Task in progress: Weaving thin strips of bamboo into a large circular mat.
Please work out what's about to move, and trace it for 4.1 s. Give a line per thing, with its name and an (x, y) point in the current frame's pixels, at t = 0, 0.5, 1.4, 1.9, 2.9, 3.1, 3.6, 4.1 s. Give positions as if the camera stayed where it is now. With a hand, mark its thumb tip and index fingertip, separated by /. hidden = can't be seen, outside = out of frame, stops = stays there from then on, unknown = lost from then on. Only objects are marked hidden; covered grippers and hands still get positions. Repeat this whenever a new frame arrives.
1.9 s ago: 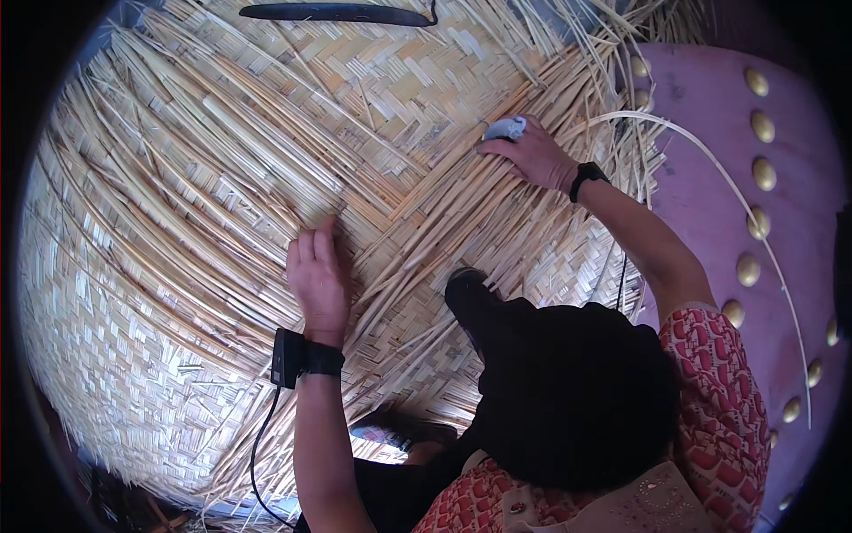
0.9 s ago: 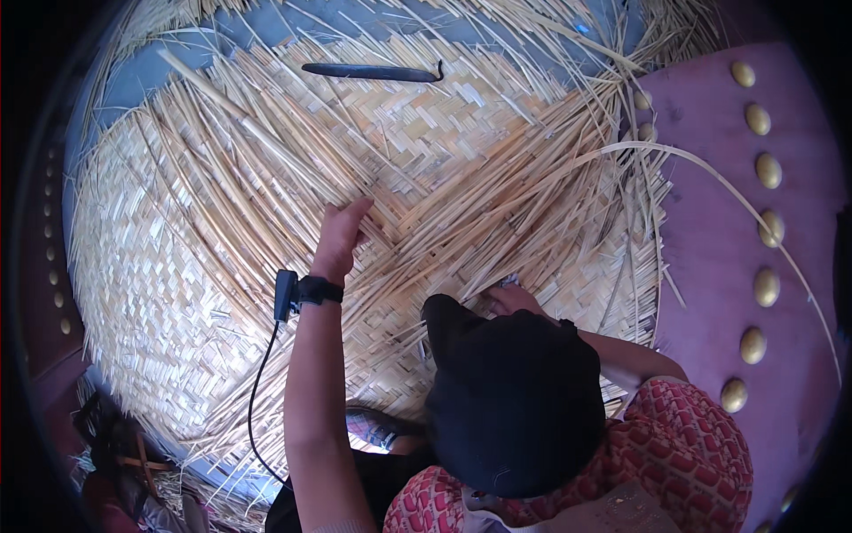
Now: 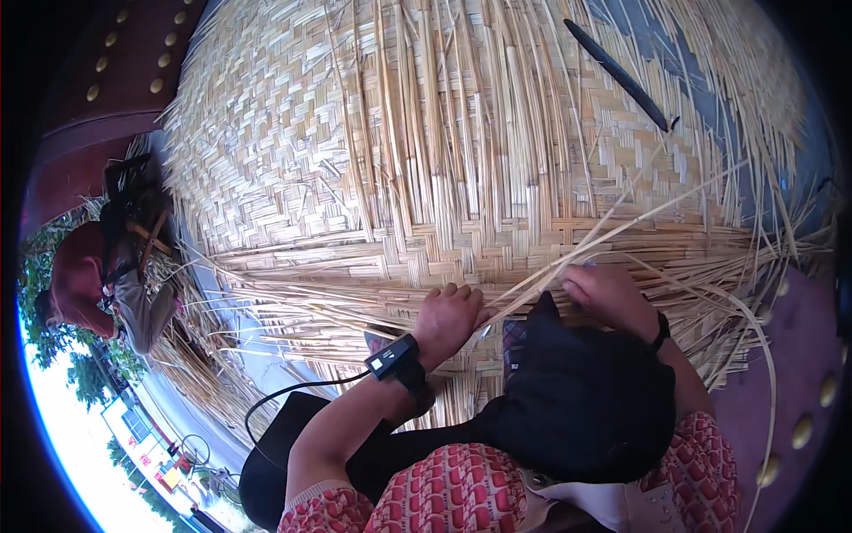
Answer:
thin bamboo strip: hidden hidden (318, 226) (305, 222) (573, 219) (572, 218) (581, 212) (429, 201)
left hand: (482, 305)/(472, 278) (446, 269)/(428, 229) (484, 211)/(478, 200) (462, 234)/(461, 225) (297, 174)/(338, 180) (365, 163)/(391, 167) (375, 116)/(414, 153) (310, 191)/(311, 191)
right hand: (575, 297)/(569, 288) (556, 274)/(550, 263) (555, 227)/(557, 214) (536, 262)/(541, 252) (483, 157)/(470, 155) (487, 179)/(471, 180) (481, 182)/(478, 175) (487, 206)/(489, 205)

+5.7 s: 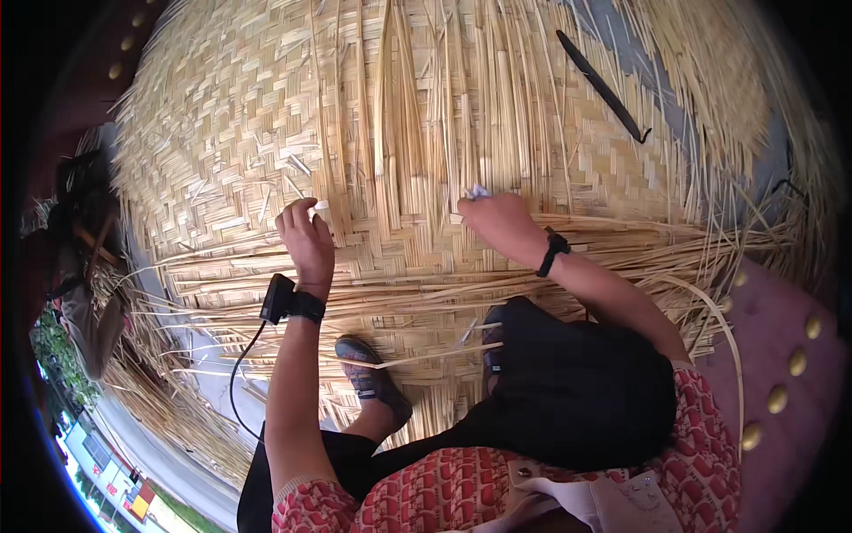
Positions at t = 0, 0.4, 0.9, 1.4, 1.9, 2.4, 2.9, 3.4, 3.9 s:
thin bamboo strip: (419, 224) (451, 228) hidden hidden hidden hidden hidden hidden hidden
thin flexible bamboo strip: hidden hidden (362, 47) (263, 189) (385, 27) (388, 84) (603, 217) stops
left hand: (328, 222)/(326, 206) (416, 266)/(400, 219) (397, 199)/(424, 207) (435, 209)/(450, 212) (441, 172)/(438, 173) (494, 196)/(507, 210) (422, 169)/(434, 169) (486, 291)/(489, 282) (504, 121)/(508, 115)
right hand: (473, 217)/(478, 218) (470, 242)/(473, 222) (552, 205)/(535, 188) (510, 172)/(490, 146) (555, 186)/(549, 174) (521, 194)/(529, 184) (670, 211)/(673, 205) (608, 280)/(607, 266) (615, 312)/(611, 305)

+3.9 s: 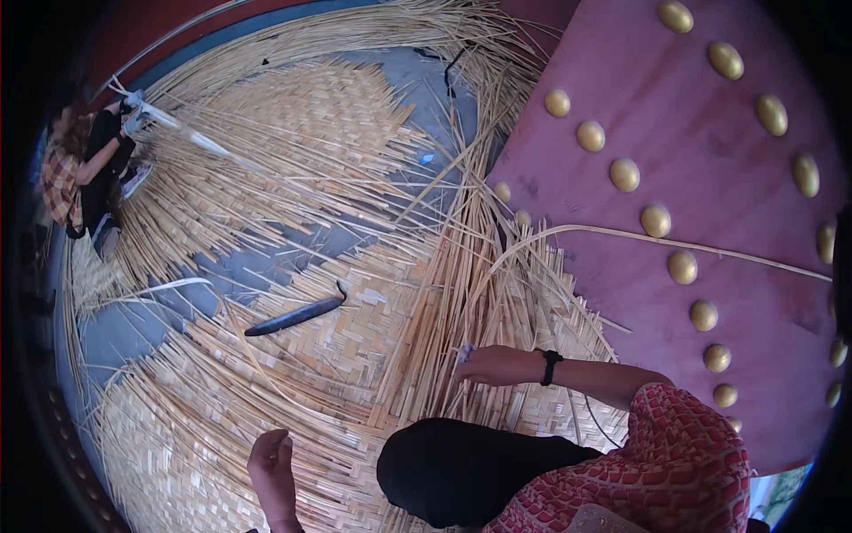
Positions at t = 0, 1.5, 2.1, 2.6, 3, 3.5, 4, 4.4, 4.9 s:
bundle of long bamboo strips: hidden hidden hidden (576, 148) (582, 125) (515, 17) (437, 51) (465, 81) (470, 107)
left hand: (288, 443)/(286, 436) (367, 160)/(350, 153) (377, 169)/(354, 161) (371, 170)/(348, 161) (375, 168)/(352, 160) (370, 173)/(349, 161) (377, 172)/(355, 160) (309, 88)/(293, 81) (311, 142)/(287, 116)
right hand: (470, 380)/(464, 380) (495, 139)/(502, 137) (543, 178)/(556, 172) (590, 170)/(600, 164) (597, 131)/(607, 133) (498, 25)/(513, 31) (423, 53)/(434, 49) (461, 84)/(467, 86) (475, 119)/(481, 118)

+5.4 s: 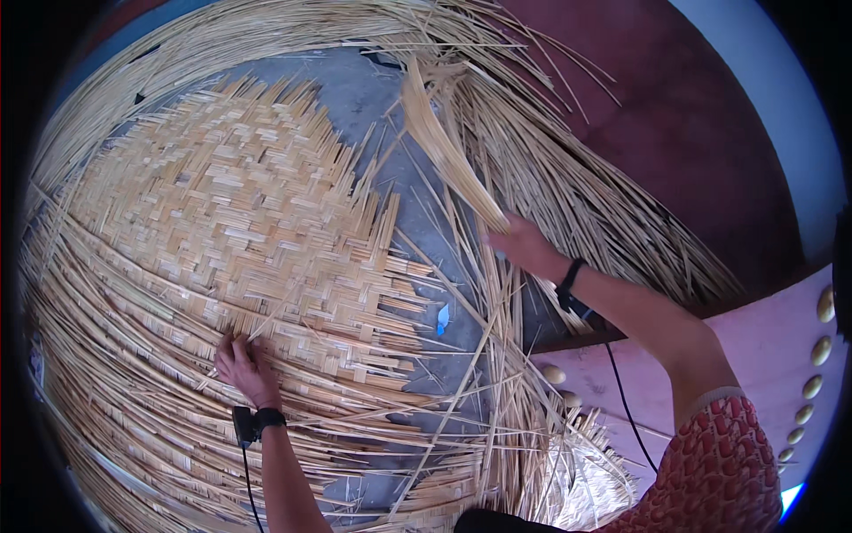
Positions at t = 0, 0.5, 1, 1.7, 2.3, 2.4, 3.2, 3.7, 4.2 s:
bundle of long bamboo strips: (469, 187) (491, 79) (460, 324) (460, 427) (578, 333) (601, 317) (690, 356) (731, 421) (561, 446)
left hand: (253, 343)/(245, 338) (248, 325)/(244, 320) (515, 437)/(514, 418) (504, 491)/(491, 447) unknown
right hand: (483, 237)/(484, 224) outside/(472, 22) (446, 218)/(443, 196) (485, 450)/(447, 432) (679, 290)/(665, 282) (641, 328)/(632, 300) (687, 412)/(687, 392) (721, 470)/(726, 454) (565, 495)/(584, 463)

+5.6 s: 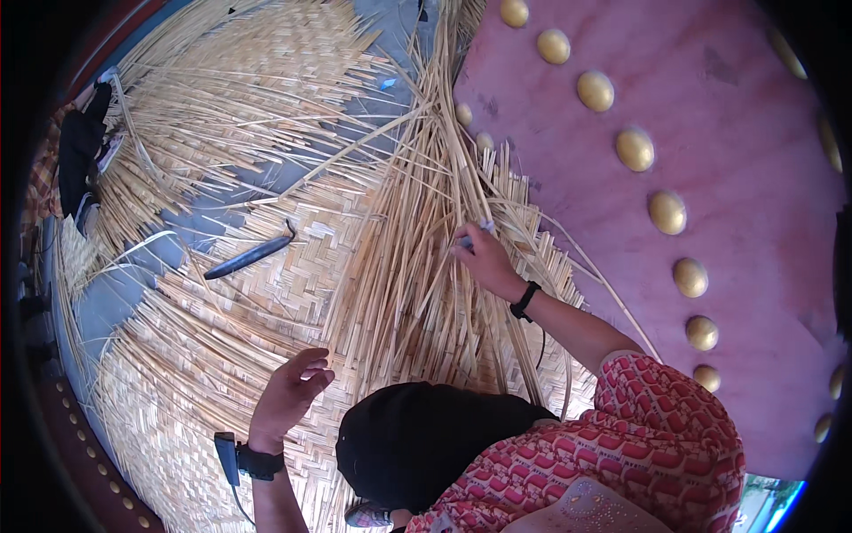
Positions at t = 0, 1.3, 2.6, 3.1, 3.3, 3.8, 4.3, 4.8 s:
long flat bamboo strip: hidden hidden (180, 527) (234, 402) (273, 407) (281, 410) (241, 441) (260, 405)
left hand: (330, 376)/(326, 354) (308, 386)/(309, 373) outside (202, 423)/(205, 413) (250, 432)/(249, 424) (270, 436)/(264, 434) (231, 474)/(229, 468) (242, 440)/(237, 432)
right hand: (455, 250)/(462, 234) (395, 224)/(401, 212) (540, 355)/(499, 351) (289, 322)/(277, 311) (306, 366)/(295, 362) (303, 371)/(295, 371) (260, 405)/(255, 399) (279, 368)/(274, 359)

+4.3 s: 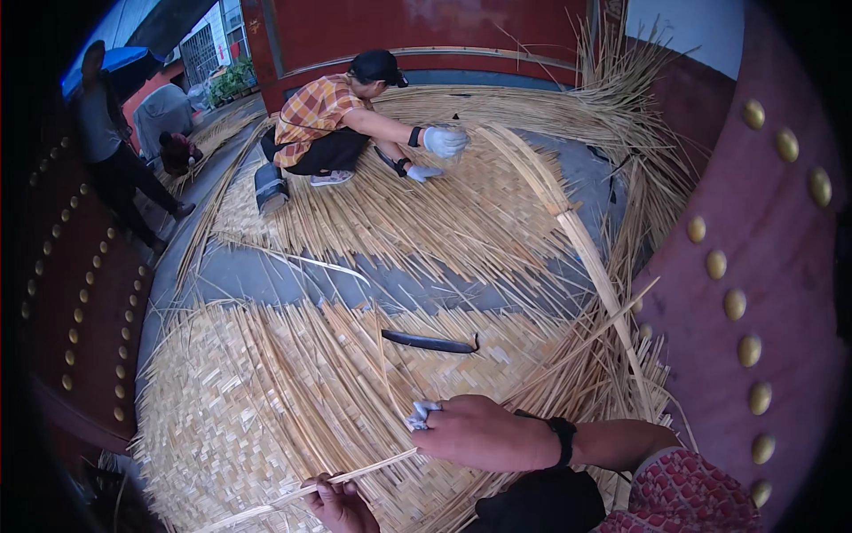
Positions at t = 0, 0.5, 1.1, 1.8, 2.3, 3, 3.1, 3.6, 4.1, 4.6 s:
long flat bamboo strip: (373, 468) (410, 452) (350, 415) (679, 380) (643, 325) (597, 401) (588, 382) (273, 483) outside (272, 483)
left hand: (318, 485)/(315, 479) (354, 468)/(349, 460) (362, 437)/(358, 426) (376, 456)/(387, 465) (340, 433)/(371, 428) (365, 428)/(381, 434) (374, 418)/(400, 418) (279, 487)/(284, 488) outside (271, 484)/(259, 468)
right hand: (438, 449)/(437, 443) (463, 432)/(464, 424) (424, 410)/(414, 400) (456, 405)/(453, 399) (447, 411)/(442, 410) (444, 408)/(441, 399) (445, 405)/(442, 397) (447, 423)/(441, 421) (470, 425)/(465, 420) (476, 420)/(469, 416)

